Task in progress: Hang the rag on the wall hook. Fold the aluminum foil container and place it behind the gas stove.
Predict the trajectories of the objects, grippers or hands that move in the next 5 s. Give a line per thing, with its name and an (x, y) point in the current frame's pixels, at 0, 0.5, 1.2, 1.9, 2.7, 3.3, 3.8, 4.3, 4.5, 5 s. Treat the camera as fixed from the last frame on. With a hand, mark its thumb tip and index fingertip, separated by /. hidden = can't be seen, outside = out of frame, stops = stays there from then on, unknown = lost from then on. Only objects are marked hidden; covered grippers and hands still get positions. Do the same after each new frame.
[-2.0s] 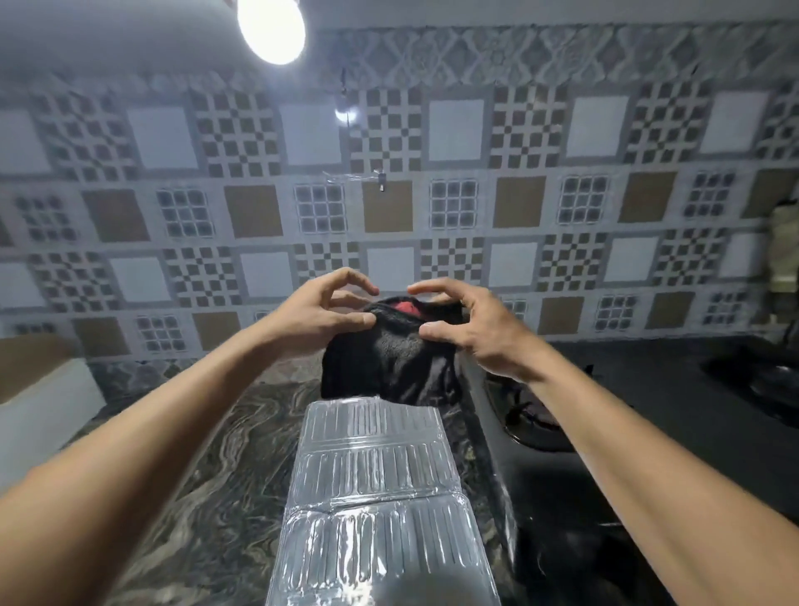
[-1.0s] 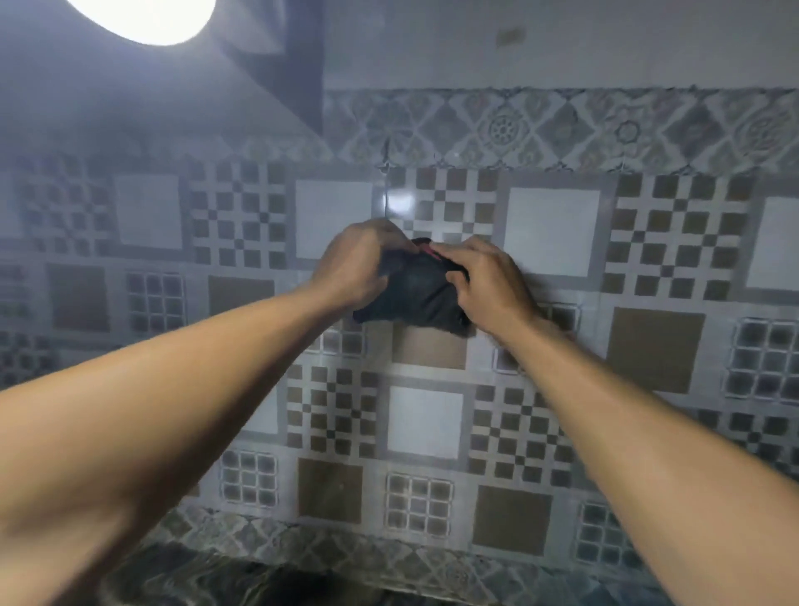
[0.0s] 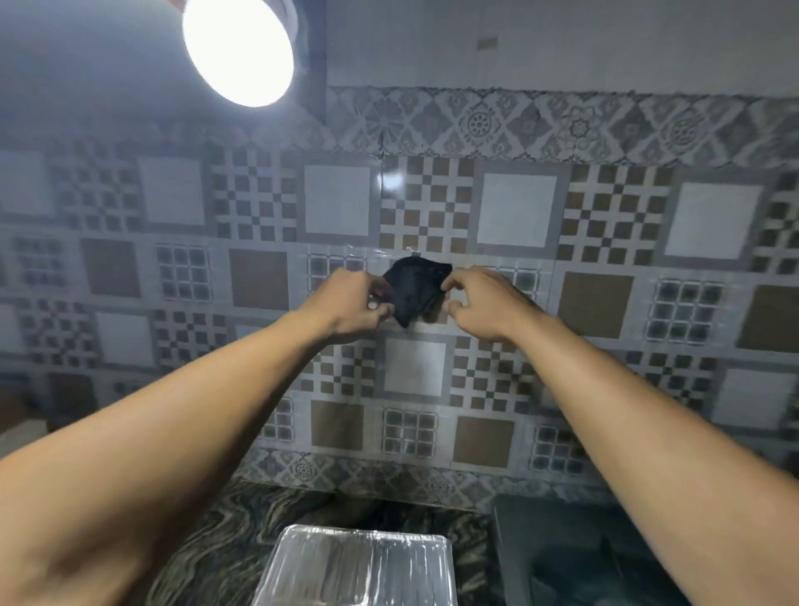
folding aluminum foil splash guard: (360, 572) (360, 572) (360, 572) outside outside (352, 574) (356, 516) (358, 497) (371, 482) (436, 455)
left hand: (392, 305)/(396, 295) (346, 403)/(310, 371) outside outside outside (220, 520)/(221, 521) (260, 462)/(169, 465) (268, 473)/(177, 465) (267, 455)/(207, 413) (318, 471)/(323, 399)
right hand: (448, 300)/(443, 279) (389, 401)/(396, 353) outside outside (320, 532)/(301, 536) (361, 488)/(338, 488) (368, 447)/(335, 448) (366, 427)/(327, 410) (387, 409)/(348, 392) (457, 390)/(423, 377)

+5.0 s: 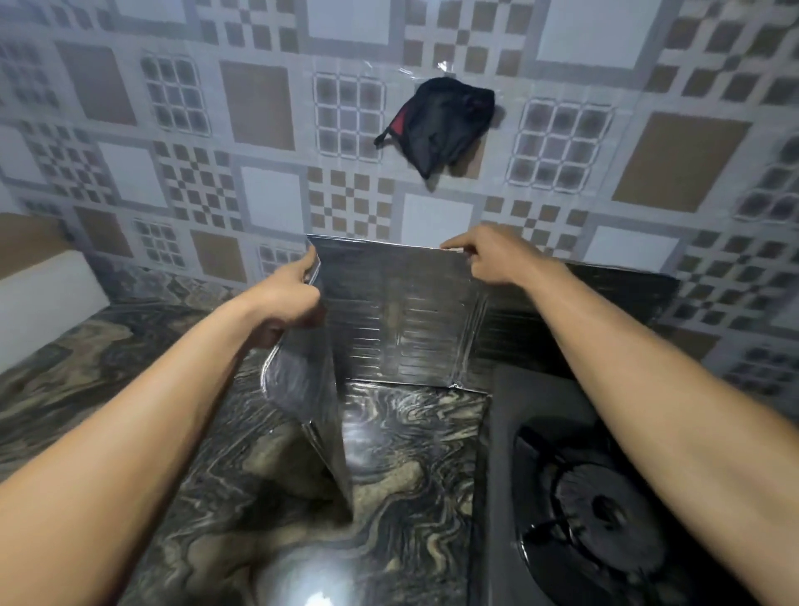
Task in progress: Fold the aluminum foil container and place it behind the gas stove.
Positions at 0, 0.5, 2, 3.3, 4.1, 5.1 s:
folding aluminum foil splash guard: (443, 322) (487, 331) (645, 353) (633, 322) (610, 329) (612, 323)
left hand: (313, 320)/(325, 251) (367, 322)/(392, 253) (519, 352)/(528, 341) (492, 348)/(506, 276) (530, 309)/(532, 258) (663, 322)/(584, 277)
right hand: (476, 258)/(441, 240) (496, 267)/(455, 241) (610, 300)/(579, 259) (489, 318)/(490, 244) (568, 313)/(555, 276) (710, 341)/(762, 299)

